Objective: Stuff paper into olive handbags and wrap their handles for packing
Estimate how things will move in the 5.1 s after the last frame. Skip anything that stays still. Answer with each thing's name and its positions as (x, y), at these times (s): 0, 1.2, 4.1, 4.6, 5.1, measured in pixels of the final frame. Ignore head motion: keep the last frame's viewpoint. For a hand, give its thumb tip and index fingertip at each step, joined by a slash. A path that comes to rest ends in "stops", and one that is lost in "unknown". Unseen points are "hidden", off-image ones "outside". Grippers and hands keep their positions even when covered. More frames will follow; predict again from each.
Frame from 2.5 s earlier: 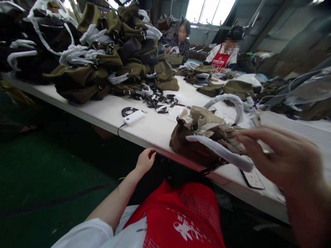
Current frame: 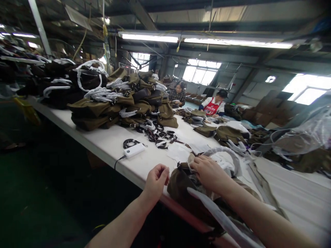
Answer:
olive handbag with white-wrapped handles: (203, 196) (223, 199) (218, 194) (222, 194) (216, 192)
crumpled beige stuffing paper: (217, 178) (235, 201) (222, 194) (231, 193) (231, 193)
left hand: (169, 167)/(167, 174) (189, 158)/(189, 165) (197, 164)/(197, 167) (205, 166)/(203, 170) (196, 166)/(195, 170)
right hand: (197, 170)/(193, 171) (194, 181)/(190, 176) (198, 167)/(190, 170) (196, 167)/(196, 170) (201, 163)/(196, 163)

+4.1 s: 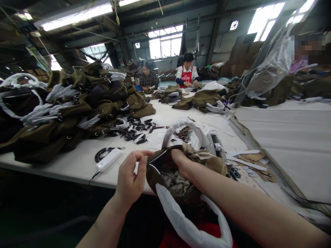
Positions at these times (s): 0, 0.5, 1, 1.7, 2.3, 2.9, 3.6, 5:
olive handbag with white-wrapped handles: (184, 180) (186, 180) (184, 177) (182, 178) (180, 174) (180, 175) (180, 178) (179, 185)
crumpled beige stuffing paper: (199, 169) (207, 163) stops
left hand: (144, 159)/(147, 163) (161, 155)/(160, 161) (157, 156)/(160, 160) (154, 157)/(159, 157) (155, 158)/(157, 160) (156, 159)/(157, 160) (154, 161)/(156, 161) (154, 155)/(160, 158)
right hand: (168, 153)/(161, 160) (160, 157)/(163, 158) (164, 149)/(160, 151) (163, 151)/(161, 149) (163, 158)/(159, 158) (161, 163)/(159, 165) (159, 168)/(158, 170) (167, 169)/(164, 173)

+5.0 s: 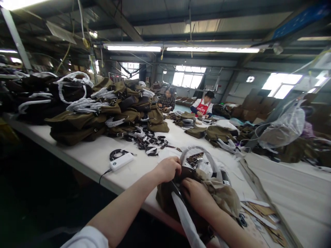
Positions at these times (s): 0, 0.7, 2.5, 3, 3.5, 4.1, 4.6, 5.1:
olive handbag with white-wrapped handles: (194, 205) (199, 204) hidden (185, 188) (183, 196) (189, 204) (194, 205) (193, 211)
coiled black strap: (119, 155) (119, 155) (115, 154) (146, 163) (145, 174) (169, 165) (167, 166) (168, 169)
left hand: (176, 170)/(180, 175) (181, 170)/(181, 172) (128, 147)/(125, 147) (141, 167)/(143, 167) (132, 185)/(132, 184) (161, 167)/(165, 166) (164, 175)/(168, 169) (164, 174)/(167, 171)

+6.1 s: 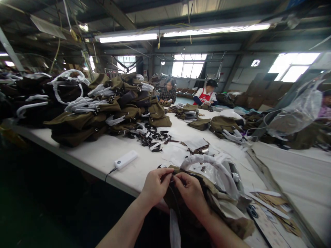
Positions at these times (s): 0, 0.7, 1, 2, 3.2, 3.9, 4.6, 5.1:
olive handbag with white-wrapped handles: (204, 210) (202, 203) (204, 202) (203, 202) (203, 204) (198, 204) (195, 204) (191, 201)
coiled black strap: (162, 169) (156, 186) (152, 198) (161, 202) (161, 202) hidden hidden (134, 194)
left hand: (171, 175)/(175, 171) (164, 169)/(169, 168) (172, 174)/(178, 173) (180, 178)/(180, 182) (180, 179)/(181, 181) (181, 180)/(182, 182) (177, 177)/(177, 184) (177, 178)/(179, 183)
right hand: (175, 177)/(173, 182) (177, 178)/(175, 170) (174, 180)/(170, 172) (180, 172)/(179, 176) (182, 177)/(180, 173) (180, 175)/(181, 179) (178, 180)/(178, 180) (180, 176)/(180, 176)

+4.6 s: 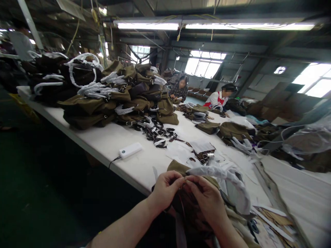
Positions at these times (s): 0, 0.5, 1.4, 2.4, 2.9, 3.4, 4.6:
olive handbag with white-wrapped handles: (203, 210) (199, 205) (201, 204) (204, 187) (210, 193) (206, 194) (225, 215)
coiled black strap: hidden (146, 190) (150, 191) (197, 176) (197, 176) (197, 176) (235, 177)
crumpled beige stuffing paper: (232, 219) (232, 219) (232, 219) (232, 219) (232, 219) (233, 182) (229, 219)
left hand: (186, 179)/(185, 185) (186, 179)/(186, 184) (187, 176)/(189, 180) (187, 196)/(193, 192) (196, 192)/(200, 191) (163, 165)/(162, 170) (210, 164)/(212, 155)
right hand: (186, 182)/(185, 181) (189, 178)/(188, 177) (190, 174)/(188, 176) (193, 157)/(193, 158) (206, 166)/(203, 166) (202, 195)/(201, 189) (209, 186)/(205, 148)

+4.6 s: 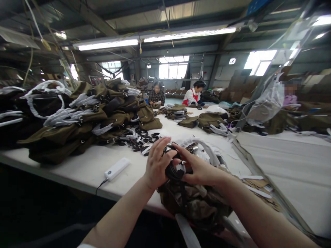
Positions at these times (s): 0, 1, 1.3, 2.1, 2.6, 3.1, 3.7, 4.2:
olive handbag with white-wrapped handles: (195, 198) (198, 199) (198, 195) (187, 198) (184, 199) (189, 196) (191, 199) (188, 207)
coiled black strap: (175, 165) (207, 151) (205, 168) (189, 170) hidden hidden hidden hidden
crumpled beige stuffing paper: (199, 201) (206, 200) (196, 198) (174, 176) (173, 173) (183, 172) (189, 181) (191, 203)
left hand: (175, 159)/(175, 150) (201, 226)/(201, 187) (198, 214)/(201, 194) (173, 180)/(171, 178) (168, 177)/(166, 169) (177, 184)/(179, 182) (178, 191)/(179, 191) (166, 216)/(185, 198)
right hand: (181, 178)/(173, 145) (206, 148)/(207, 147) (207, 165)/(206, 166) (191, 183)/(186, 180) unknown

